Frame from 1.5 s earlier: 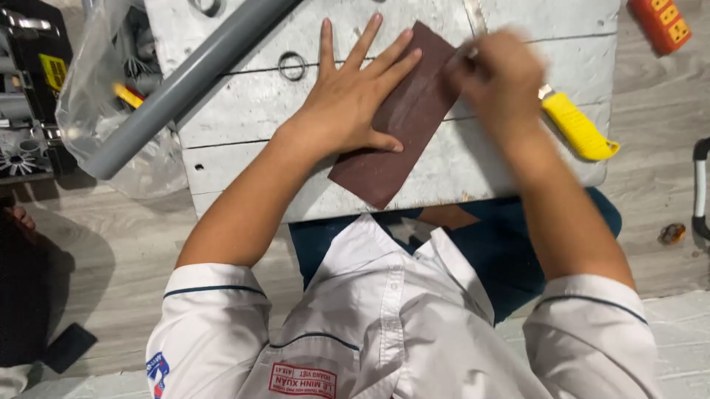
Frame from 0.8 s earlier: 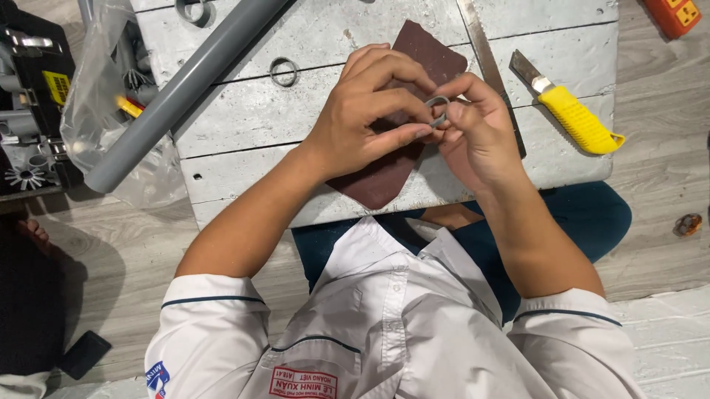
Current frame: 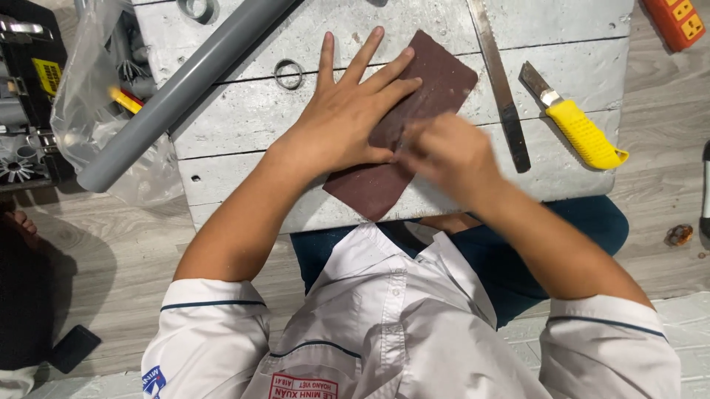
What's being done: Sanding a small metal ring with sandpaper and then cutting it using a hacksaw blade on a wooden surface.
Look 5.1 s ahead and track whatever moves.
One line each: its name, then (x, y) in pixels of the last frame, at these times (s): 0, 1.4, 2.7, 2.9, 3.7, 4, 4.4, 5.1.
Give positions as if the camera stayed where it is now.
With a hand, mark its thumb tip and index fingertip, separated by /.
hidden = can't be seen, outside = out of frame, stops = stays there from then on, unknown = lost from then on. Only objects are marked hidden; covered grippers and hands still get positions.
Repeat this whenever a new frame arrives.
small grey ring: (404, 144) (438, 91) (437, 102) (438, 105) (450, 108) (431, 119) (438, 110) (429, 128)
reddish-brown sandpaper sheet: (401, 126) (396, 133) (395, 132) (396, 132) (393, 148) (393, 148) (392, 143) (394, 141)
left hand: (385, 162)/(412, 78) (403, 149)/(426, 75) (389, 173)/(420, 71) (387, 169)/(419, 70) (406, 175)/(429, 109) (422, 162)/(431, 131) (383, 174)/(411, 93) (376, 172)/(406, 81)
right hand: (404, 151)/(418, 150) (432, 102)/(441, 85) (431, 105)/(440, 94) (434, 110)/(442, 98) (424, 141)/(441, 126) (421, 147)/(437, 120) (434, 123)/(446, 103) (425, 130)/(428, 119)

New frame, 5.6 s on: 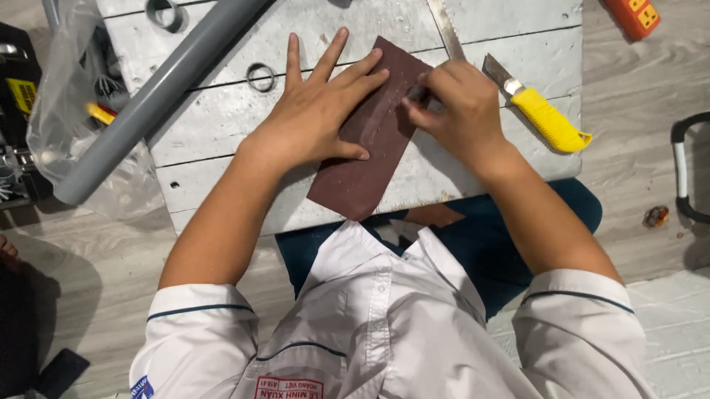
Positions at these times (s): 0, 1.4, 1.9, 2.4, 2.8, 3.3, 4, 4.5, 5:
small grey ring: (418, 95) (411, 115) (407, 108) (382, 146) (403, 117) (384, 155) (414, 111) (443, 111) (428, 123)
reddish-brown sandpaper sheet: (372, 129) (375, 128) (372, 129) (374, 136) (375, 138) (380, 130) (381, 132) (395, 136) (395, 136)
left hand: (357, 162)/(380, 71) (361, 170)/(388, 86) (362, 161)/(385, 84) (363, 162)/(387, 89) (365, 168)/(383, 93) (362, 169)/(390, 87) (363, 171)/(389, 89) (418, 157)/(418, 115) (423, 145)/(416, 140)
right hand: (411, 99)/(422, 86) (411, 119)/(418, 116) (407, 109)/(413, 105) (379, 156)/(390, 159) (404, 124)/(404, 118) (388, 161)/(393, 156) (410, 110)/(421, 99) (459, 113)/(455, 96) (431, 139)/(439, 108)

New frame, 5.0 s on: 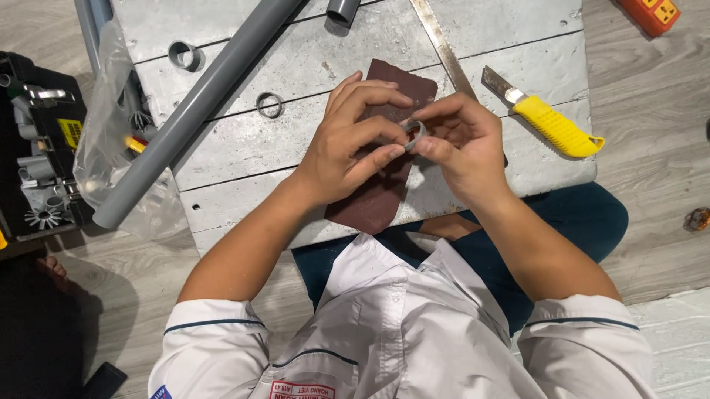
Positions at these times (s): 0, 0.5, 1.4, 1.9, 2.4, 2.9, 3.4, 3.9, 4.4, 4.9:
small grey ring: (412, 134) (405, 145) (389, 168) (417, 118) (414, 143) (431, 135) (419, 152) (415, 116) (390, 176) (407, 147)
left hand: (406, 155)/(402, 151) (357, 182)/(381, 97) (357, 180)/(381, 94) (360, 177)/(381, 93) (360, 181)/(381, 97) (402, 167)/(405, 132) (413, 176)/(405, 169) (357, 194)/(381, 110) stops
right hand: (417, 149)/(424, 120) (401, 145)/(407, 146) (393, 160)/(387, 158) (405, 128)/(413, 123) (403, 147)/(404, 136) (445, 139)/(447, 118) (424, 160)/(430, 134) (415, 123)/(416, 110) (395, 188)/(396, 187) (408, 154)/(409, 159)

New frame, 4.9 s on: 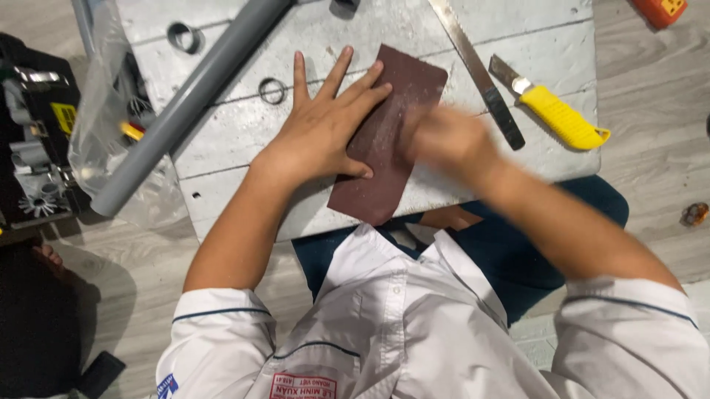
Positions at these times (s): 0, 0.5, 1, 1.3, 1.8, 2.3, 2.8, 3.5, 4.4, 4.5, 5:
small grey ring: (410, 131) (396, 162) (433, 118) (416, 122) (428, 116) (399, 170) (414, 137) (389, 192) (431, 114) (424, 122) (405, 163)
left hand: (358, 179)/(384, 87) (358, 179)/(381, 85) (409, 157)/(415, 99) (407, 144)/(407, 136) (377, 179)/(397, 100) (362, 183)/(393, 100) (365, 183)/(392, 100) (364, 185)/(394, 102) (391, 165)/(402, 105) (374, 168)/(395, 111) (372, 171)/(395, 113)
right hand: (411, 139)/(412, 143) (395, 167)/(402, 165) (446, 129)/(457, 105) (432, 124)/(436, 105) (428, 120)/(433, 105) (396, 168)/(405, 173) (409, 134)/(420, 134) (387, 203)/(395, 192) (426, 123)/(431, 102) (426, 125)/(432, 118) (406, 171)/(414, 169)

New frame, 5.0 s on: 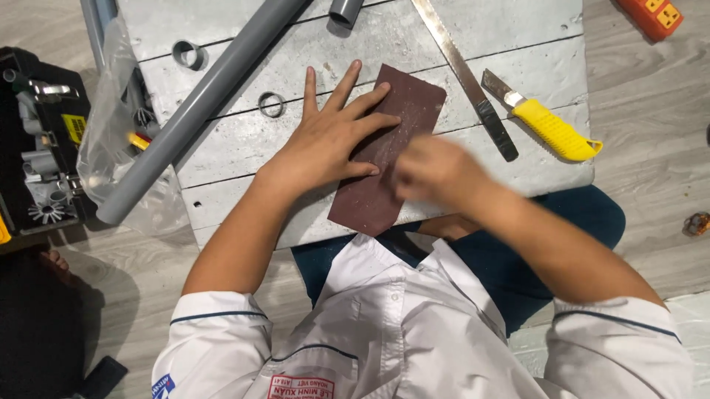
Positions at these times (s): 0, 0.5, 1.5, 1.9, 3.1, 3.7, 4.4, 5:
small grey ring: (402, 168) (400, 171) (413, 136) (405, 158) (421, 144) (405, 130) (392, 93) (369, 141)
left hand: (370, 176)/(392, 121) (370, 177)/(392, 118) (410, 161)/(398, 155) (365, 187)/(393, 110) (409, 162)/(410, 155) (364, 190)/(385, 83) (371, 187)/(380, 66) (370, 191)/(381, 70)
right hand: (403, 177)/(410, 174) (399, 182)/(406, 178) (411, 155)/(423, 120) (404, 155)/(409, 150) (436, 152)/(431, 124) (401, 136)/(400, 117) (393, 104)/(390, 89) (375, 146)/(368, 133)

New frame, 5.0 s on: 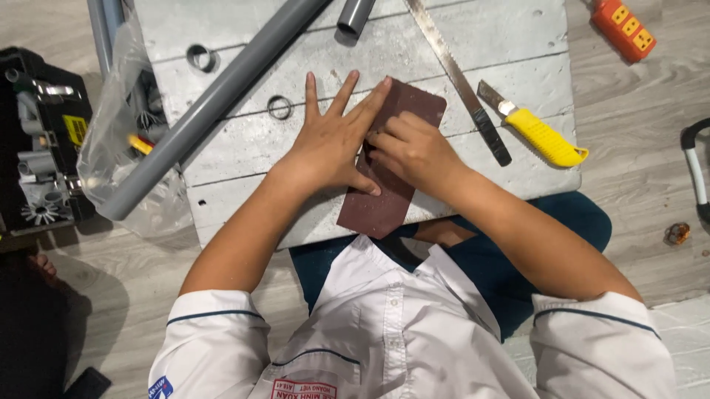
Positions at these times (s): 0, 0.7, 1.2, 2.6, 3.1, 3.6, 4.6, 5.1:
small grey ring: (372, 147) (387, 114) (401, 95) (398, 98) (484, 83) (467, 84) (428, 99) (423, 93)
left hand: (370, 197)/(384, 81) (372, 195)/(385, 79) (372, 198)/(387, 87) (375, 193)/(393, 139) (389, 176)/(403, 137) (389, 155)/(391, 90) (387, 148)/(386, 89) (396, 170)/(388, 86)
right hand: (377, 152)/(370, 140) (390, 129)/(384, 109) (403, 102)/(405, 90) (397, 105)/(400, 88) (508, 73)/(480, 55) (493, 83)/(467, 58) (420, 105)/(424, 88) (418, 107)/(422, 83)

